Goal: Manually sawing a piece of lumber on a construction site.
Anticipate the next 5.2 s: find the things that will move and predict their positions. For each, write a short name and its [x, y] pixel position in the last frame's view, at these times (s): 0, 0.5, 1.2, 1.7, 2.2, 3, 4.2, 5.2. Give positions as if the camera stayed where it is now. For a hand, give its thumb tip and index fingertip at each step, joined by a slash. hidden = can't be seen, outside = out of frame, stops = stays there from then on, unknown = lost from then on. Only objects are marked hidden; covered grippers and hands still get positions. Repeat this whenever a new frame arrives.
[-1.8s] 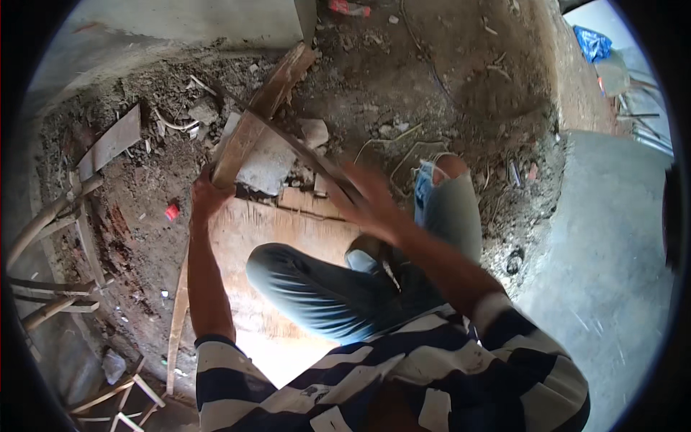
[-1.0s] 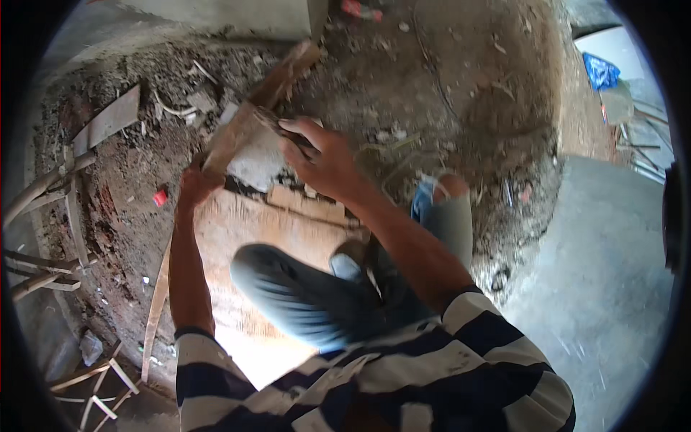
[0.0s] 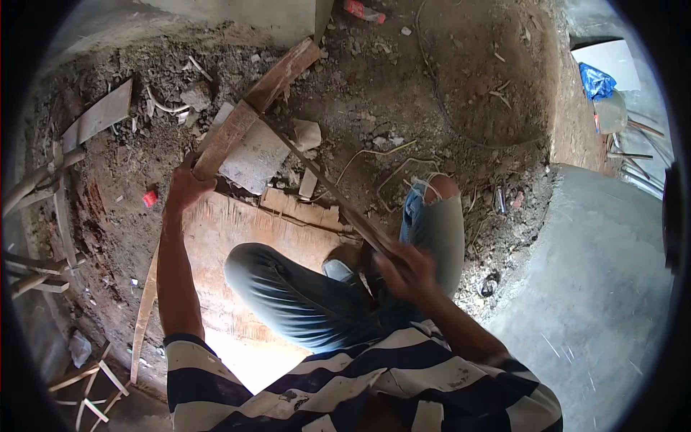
hand saw: [335, 194] [355, 213] [298, 146] [329, 189] [334, 182] [323, 166] [271, 99] [329, 185]
long wooden plank: [207, 163] [206, 163] [214, 155] [204, 162] [214, 164] [222, 164] [218, 146] [196, 163]
left hand: [212, 179]/[201, 151] [211, 182]/[200, 153] [215, 178]/[205, 153] [209, 177]/[199, 152] [218, 180]/[205, 152] [224, 181]/[211, 150] [220, 167]/[210, 151] [201, 177]/[193, 161]
right hand: [365, 240]/[365, 222] [376, 255]/[379, 228] [333, 204]/[331, 180] [364, 245]/[363, 219] [388, 253]/[380, 229] [365, 220]/[366, 198] [293, 147]/[294, 126] [363, 261]/[363, 228]

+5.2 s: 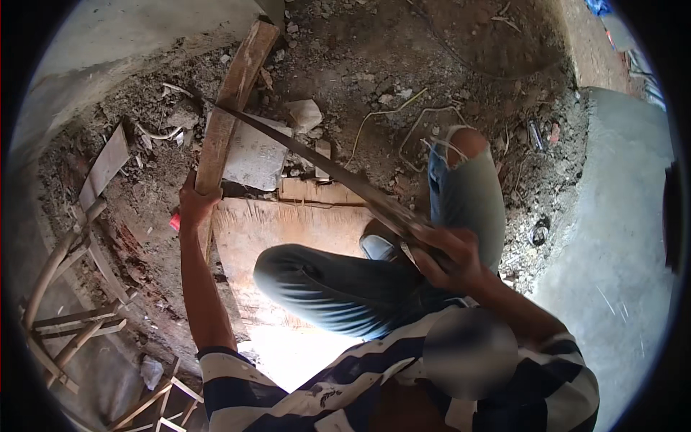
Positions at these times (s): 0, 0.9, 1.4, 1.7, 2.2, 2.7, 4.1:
hand saw: [329, 167] [304, 160] [232, 91] [312, 166] [269, 118] [224, 100] [293, 141]
long wooden plank: [208, 176] [208, 173] [223, 158] [208, 180] [221, 164] [217, 164] [215, 171]
left hand: [217, 188]/[205, 176] [222, 182]/[209, 168] [227, 169]/[216, 156] [218, 190]/[206, 177] [228, 176]/[215, 163] [224, 176]/[213, 163] [221, 180]/[212, 165]
right hand: [387, 243]/[377, 208] [343, 185]/[334, 158] [287, 140]/[273, 109] [366, 217]/[349, 185] [309, 165]/[292, 132] [281, 143]/[271, 120] [344, 185]/[333, 159]

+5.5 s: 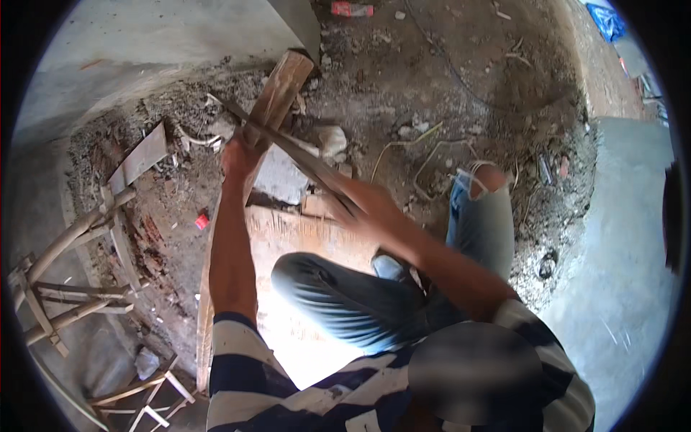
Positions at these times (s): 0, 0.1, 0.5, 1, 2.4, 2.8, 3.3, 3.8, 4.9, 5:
hand saw: [297, 153] [334, 186] [322, 180] [344, 194] [312, 160] [326, 181] [317, 167] [270, 119] [323, 177] [338, 185]
long wooden plank: [248, 181] [238, 184] [237, 188] [236, 192] [216, 215] [215, 219] [230, 216] [236, 203] [216, 209] [213, 209]
left hand: [267, 137]/[247, 128] [257, 144]/[235, 134] [260, 144]/[238, 136] [254, 145]/[231, 135] [269, 137]/[245, 127] [268, 139]/[243, 129] [277, 137]/[256, 130] [278, 136]/[256, 132] [267, 143]/[243, 141] [267, 138]/[242, 135]
right hand: [337, 203]/[329, 177] [374, 244]/[366, 215] [360, 232]/[351, 200] [387, 246]/[382, 221] [354, 194]/[344, 172] [379, 225]/[368, 201] [339, 190]/[336, 171] [309, 170]/[302, 147] [367, 238]/[359, 206] [379, 242]/[373, 212]

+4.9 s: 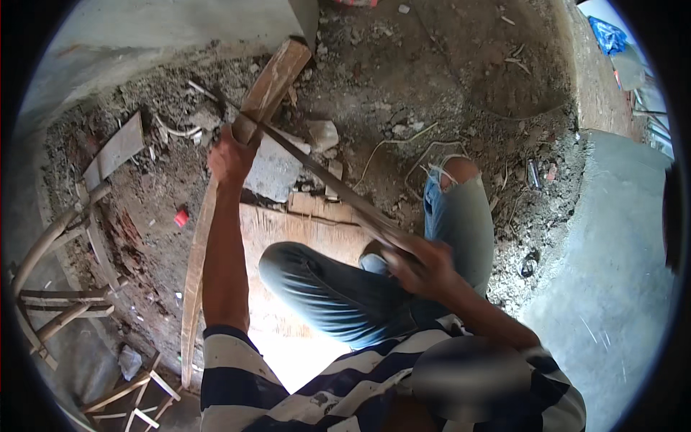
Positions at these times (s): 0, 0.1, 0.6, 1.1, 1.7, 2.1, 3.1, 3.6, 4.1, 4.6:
hand saw: [329, 180] [344, 188] [311, 151] [297, 135] [307, 160] [356, 201] [366, 205] [403, 226] [368, 205] [326, 162]
long wooden plank: [208, 205] [205, 206] [219, 203] [224, 204] [226, 228] [221, 232] [212, 231] [213, 226] [242, 189] [250, 181]
left hand: [263, 136]/[237, 132] [264, 130]/[236, 126] [275, 127]/[249, 124] [275, 128]/[250, 123] [287, 140]/[261, 127] [283, 141]/[257, 129] [273, 138]/[247, 125] [273, 136]/[246, 120] [275, 138]/[250, 121] [282, 128]/[259, 109]
right hand: [373, 244]/[367, 213] [385, 249]/[381, 219] [352, 192]/[346, 174] [339, 182]/[334, 159] [321, 185]/[322, 161] [393, 235]/[395, 218] [400, 249]/[401, 230] [423, 259]/[419, 241] [400, 242]/[399, 218] [365, 198]/[362, 174]

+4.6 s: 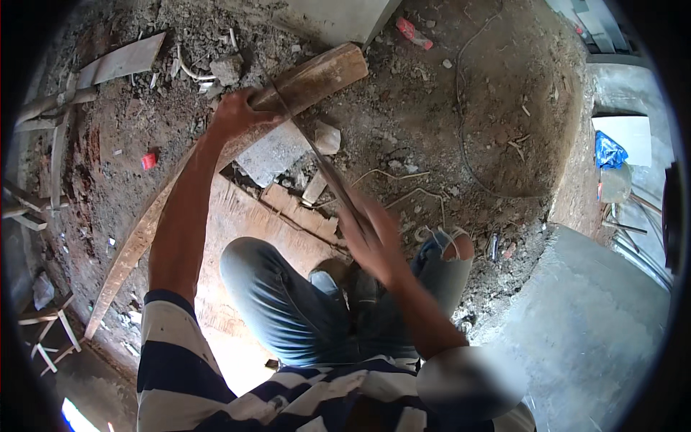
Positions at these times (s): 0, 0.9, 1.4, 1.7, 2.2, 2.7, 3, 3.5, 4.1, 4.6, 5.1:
hand saw: [322, 162] [333, 190] [291, 106] [341, 212] [320, 165] [301, 110] [347, 217] [318, 175] [302, 141] [371, 246] [343, 220]
long wooden plank: [225, 154] [217, 156] [228, 152] [212, 156] [224, 152] [234, 149] [206, 156] [215, 150] [187, 189] [191, 190] [194, 189]
left hand: [280, 114]/[263, 87] [266, 120]/[250, 96] [273, 118]/[255, 95] [263, 121]/[245, 96] [268, 118]/[254, 95] [267, 113]/[251, 87] [261, 117]/[247, 101] [264, 114]/[249, 94] [275, 136]/[258, 108] [272, 133]/[258, 115] [266, 135]/[254, 118]
right hand: [345, 210]/[352, 186] [355, 245]/[361, 220] [310, 165]/[314, 142] [372, 277]/[377, 256] [342, 216]/[348, 191] [320, 180]/[325, 155] [377, 285]/[383, 258] [352, 252]/[359, 230] [310, 176]/[320, 151] [389, 299]/[395, 279] [371, 272]/[373, 252]

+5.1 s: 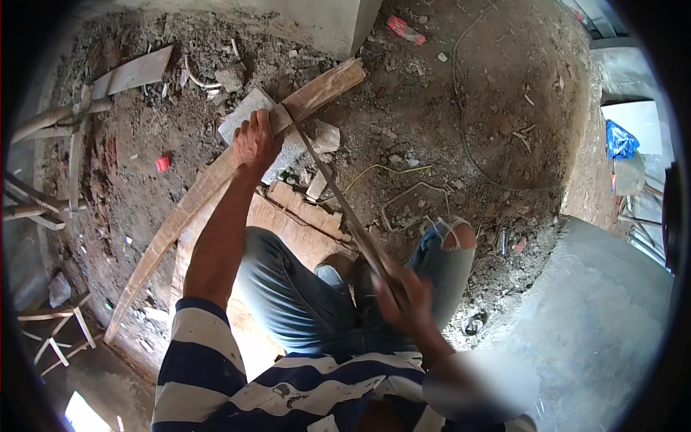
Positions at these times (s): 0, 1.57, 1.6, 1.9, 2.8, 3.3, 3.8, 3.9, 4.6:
hand saw: [345, 207] [328, 162] [330, 177] [301, 111] [305, 119] [310, 132] [333, 177] [350, 206] [306, 124]
long wooden plank: [212, 181] [222, 174] [212, 177] [223, 174] [225, 172] [216, 179] [211, 176] [204, 177] [215, 176]
left hand: [280, 133]/[268, 117] [291, 130]/[273, 116] [285, 128]/[267, 114] [290, 130]/[273, 115] [296, 131]/[279, 116] [289, 127]/[272, 113] [284, 127]/[265, 113] [278, 129]/[259, 114] [289, 128]/[270, 112]
right hand: [372, 259]/[374, 239] [349, 229]/[355, 206] [359, 252]/[366, 230] [326, 173]/[330, 153] [327, 171]/[333, 157] [329, 195]/[334, 172] [355, 237]/[360, 217] [373, 272]/[380, 245] [325, 188]/[331, 164]

